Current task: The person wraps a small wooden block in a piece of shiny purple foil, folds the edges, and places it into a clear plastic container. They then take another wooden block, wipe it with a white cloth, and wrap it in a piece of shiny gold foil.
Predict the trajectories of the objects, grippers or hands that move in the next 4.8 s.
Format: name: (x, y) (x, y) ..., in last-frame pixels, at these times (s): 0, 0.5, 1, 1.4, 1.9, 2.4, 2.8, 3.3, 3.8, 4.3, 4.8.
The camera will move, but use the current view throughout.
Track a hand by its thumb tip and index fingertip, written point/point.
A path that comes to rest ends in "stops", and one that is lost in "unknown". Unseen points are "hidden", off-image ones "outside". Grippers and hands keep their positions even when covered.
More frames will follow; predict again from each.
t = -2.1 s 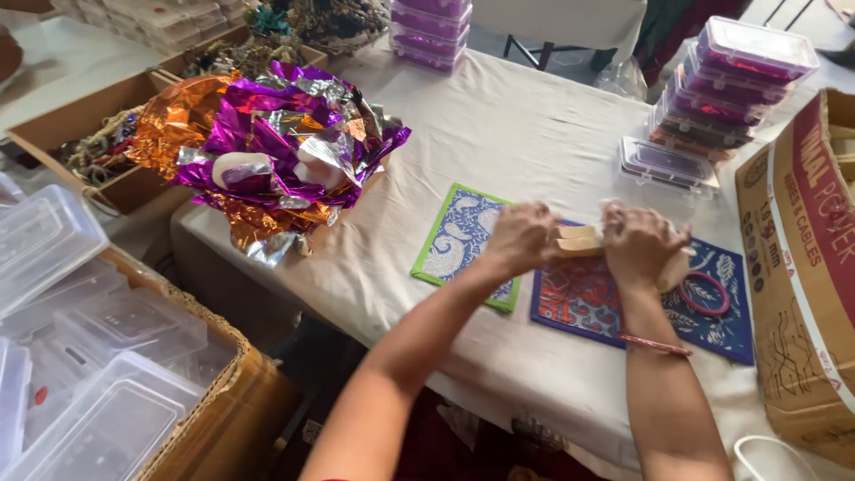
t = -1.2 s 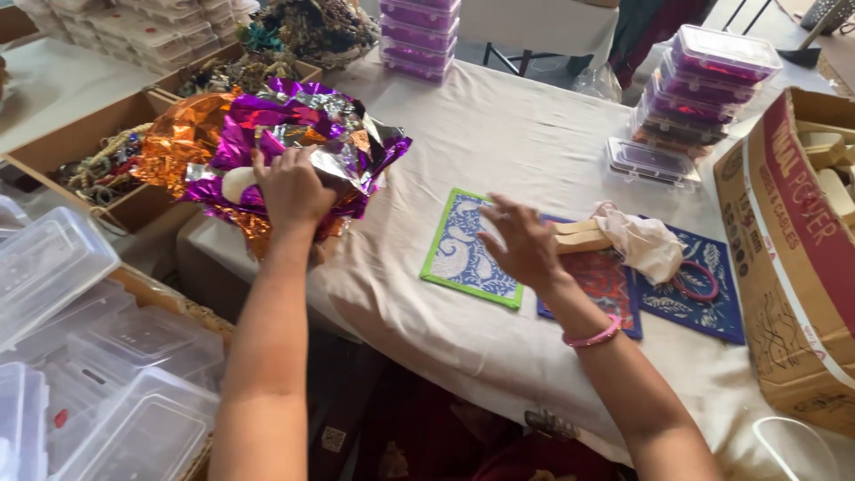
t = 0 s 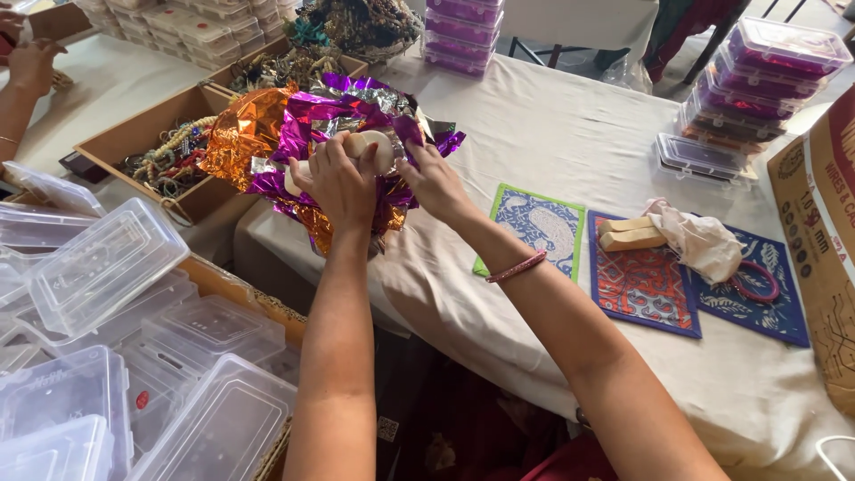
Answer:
pair of small wooden blocks: (632, 235) (632, 235) (632, 235) (632, 235) (629, 261) (675, 213) (627, 232) (611, 254) (607, 254) (611, 253) (615, 252)
shiny purple foil sheet: (412, 140) (447, 130) (626, 176) (637, 216) (599, 210) (626, 237) (611, 261) (623, 243) (624, 247) (627, 241) (623, 229)
round white stone weight with knob: (370, 151) (371, 153) (383, 188) stops
left hand: (376, 142)/(344, 135) (377, 144)/(342, 133) (469, 154)/(452, 128) (635, 204)/(640, 197) (586, 204)/(579, 198) (630, 285)/(633, 247) (643, 273)/(629, 261) (625, 234)/(602, 211) (605, 271)/(610, 244) (609, 266)/(605, 240) (602, 259)/(606, 245)
right hand: (399, 160)/(408, 135) (484, 122)/(490, 95) (666, 184)/(702, 158) (640, 232)/(697, 196) (621, 275)/(633, 221) (661, 231)/(703, 205) (629, 246)/(648, 219) (618, 265)/(627, 233) (623, 303)/(626, 231) (600, 310)/(613, 270) (612, 287)/(608, 270)

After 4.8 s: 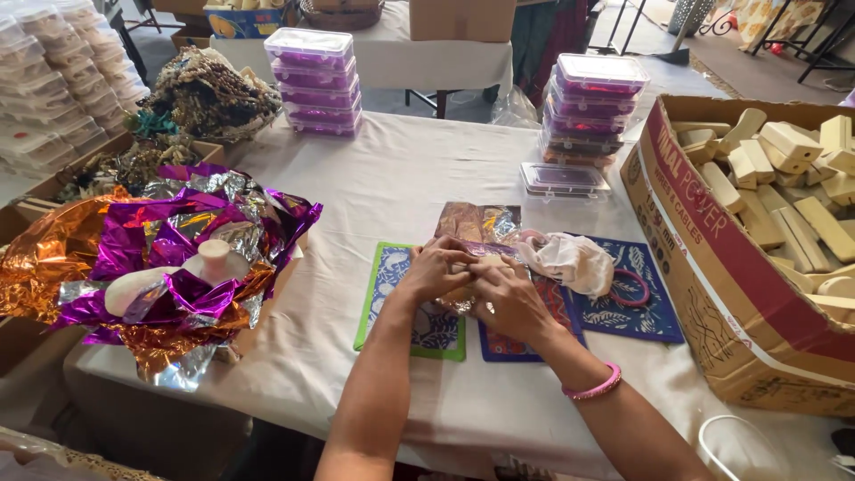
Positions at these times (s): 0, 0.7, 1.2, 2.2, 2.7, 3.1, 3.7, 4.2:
shiny purple foil sheet: (478, 246) (481, 248) (480, 256) (471, 250) (479, 241) (478, 248) (479, 258) (483, 265)
left hand: (469, 277)/(472, 263) (480, 276)/(480, 266) (466, 261)/(458, 259) (461, 260)/(468, 261) (488, 269)/(481, 260) (470, 276)/(477, 251) (474, 293)/(477, 266) (479, 293)/(472, 264)
right hand: (478, 303)/(472, 287) (482, 283)/(488, 274) (506, 260)/(513, 260) (480, 279)/(478, 255) (495, 267)/(484, 249) (486, 263)/(485, 240) (487, 282)/(487, 259) (497, 280)/(500, 265)

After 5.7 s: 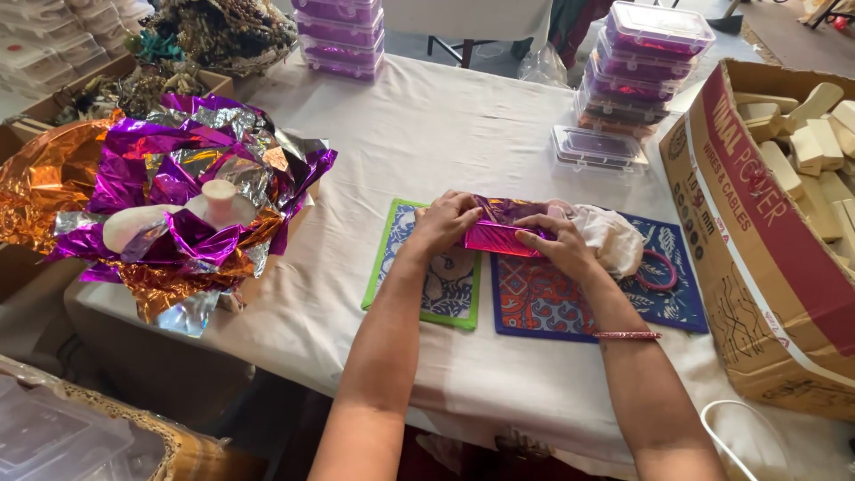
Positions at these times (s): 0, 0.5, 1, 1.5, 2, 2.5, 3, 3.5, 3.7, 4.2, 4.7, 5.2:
shiny purple foil sheet: (506, 227) (502, 240) (514, 243) (511, 244) (511, 242) (505, 239) (512, 236) (494, 233) (505, 232) (508, 235) (503, 233) (499, 236)
left hand: (479, 213)/(477, 210) (489, 225)/(476, 228) (504, 231)/(497, 230) (504, 232)/(501, 227) (500, 235)/(497, 225) (499, 230)/(485, 227) (500, 230)/(491, 226) (499, 226)/(487, 227) (496, 227)/(488, 225) (495, 227)/(487, 224) (484, 227)/(485, 219) (478, 224)/(483, 217)
right hand: (516, 236)/(514, 228) (523, 227)/(518, 234) (511, 223)/(519, 222) (504, 223)/(512, 226) (511, 225)/(514, 225) (517, 228)/(516, 217) (537, 219)/(546, 196) (500, 234)/(516, 221) (533, 213)/(546, 211) (525, 221)/(526, 211) (522, 228)/(523, 221) (512, 253)/(520, 227)

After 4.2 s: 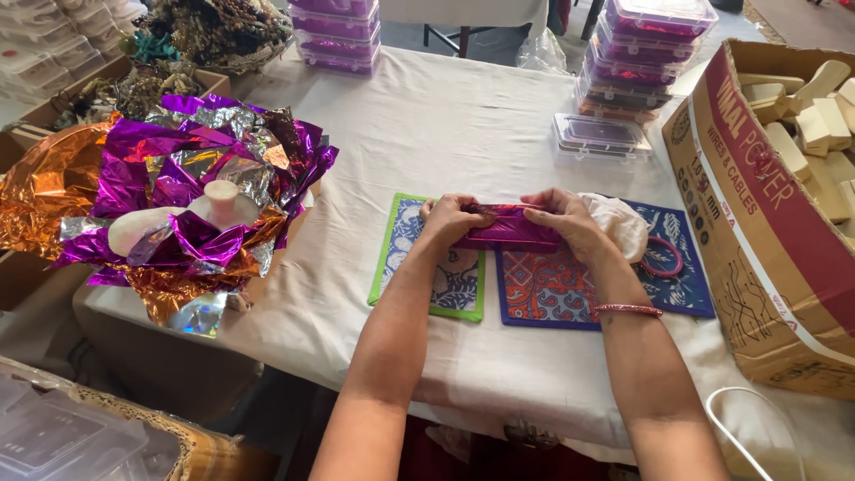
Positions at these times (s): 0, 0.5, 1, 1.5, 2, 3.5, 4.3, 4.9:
shiny purple foil sheet: (508, 227) (503, 226) (499, 229) (496, 217) (496, 216) (514, 193) (511, 200) (511, 199)
clear plastic container: (601, 138) (601, 138) (601, 138) (601, 138) (601, 138) (593, 120) (525, 144) (532, 138)
left hand: (494, 219)/(486, 217) (483, 220)/(484, 211) (478, 218)/(482, 210) (492, 233)/(477, 211) (491, 231)/(477, 210) (493, 209)/(497, 182) (496, 209)/(496, 197) (497, 208)/(501, 196)
right hand: (525, 213)/(525, 203) (523, 220)/(523, 213) (512, 246)/(520, 219) (510, 229)/(515, 206) (511, 228)/(515, 208) (594, 149)/(607, 131) (511, 169)/(527, 138) (525, 217)/(509, 188)

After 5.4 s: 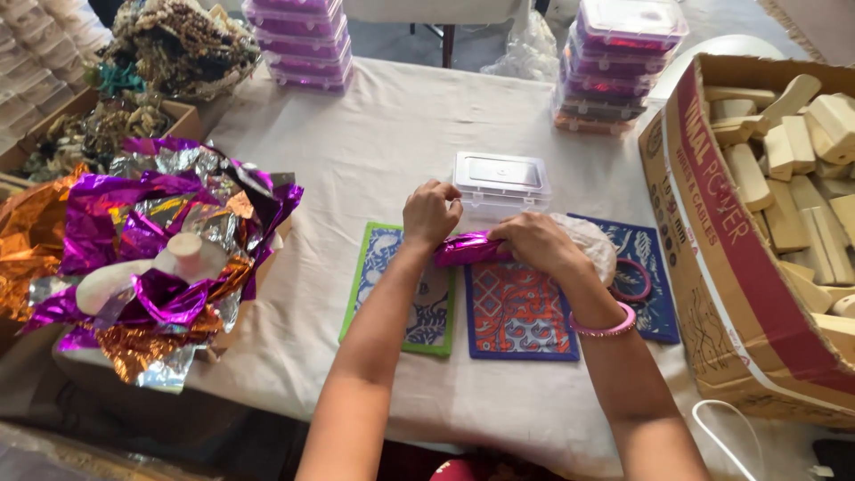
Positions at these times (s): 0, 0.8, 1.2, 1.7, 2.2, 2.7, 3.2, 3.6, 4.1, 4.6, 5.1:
shiny purple foil sheet: (473, 249) (493, 189) (507, 197) (497, 195) (500, 194) hidden hidden hidden hidden hidden hidden
clear plastic container: (498, 184) (498, 184) (498, 184) (498, 184) (499, 187) (500, 169) outside outside stops
left hand: (460, 200)/(460, 199) (485, 183)/(472, 143) (485, 186)/(477, 184) (469, 178)/(471, 173) (493, 189)/(477, 192) (475, 189)/(474, 175) (486, 187)/(468, 154) (485, 194)/(467, 161) (478, 192)/(464, 165) (475, 194)/(476, 189) (460, 203)/(457, 197)
right hand: (510, 246)/(488, 237) (513, 193)/(502, 178) (511, 191)/(504, 186) (506, 192)/(513, 181) (504, 206)/(525, 198) (494, 187)/(486, 169) (640, 3)/outside (649, 6)/outside outside (811, 224)/outside (839, 224)/outside

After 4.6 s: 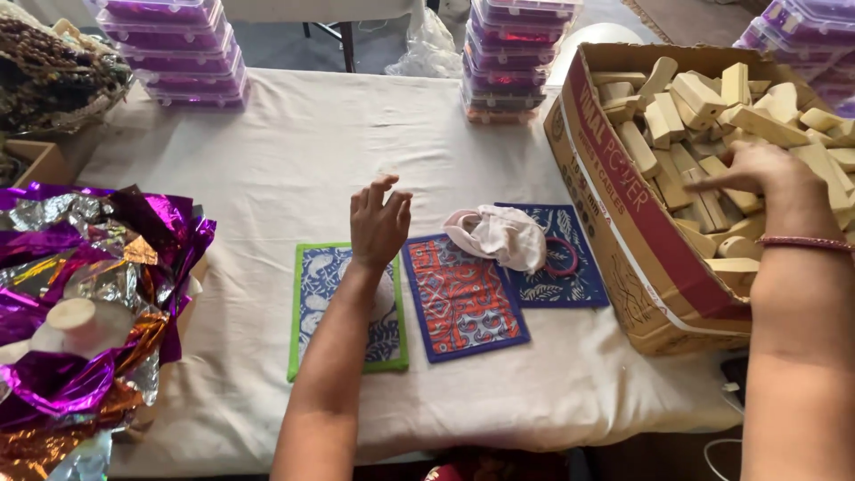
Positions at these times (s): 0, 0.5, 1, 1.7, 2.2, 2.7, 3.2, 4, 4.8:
crumpled white cloth: (498, 237) (498, 237) (498, 237) (498, 237) (498, 237) (503, 224) (446, 215) (448, 209) (408, 205)
pale wooden block: hidden hidden hidden (679, 63) (412, 228) (430, 234) (427, 230) (426, 214) (408, 181)
left hand: (406, 202)/(406, 196) (393, 212)/(389, 206) (397, 209)/(394, 204) (406, 214)/(403, 212) (399, 207)/(403, 192) (453, 232)/(438, 209) (434, 236)/(424, 222) (435, 223)/(415, 193) (392, 189)/(401, 173)
right hand: (691, 191)/(725, 152) (711, 188)/(727, 140) (720, 92)/(728, 87) (647, 124)/(652, 121) (408, 248)/(411, 237) (488, 218)/(485, 206) (421, 203)/(419, 204) (453, 203)/(450, 193) (402, 223)/(400, 209)

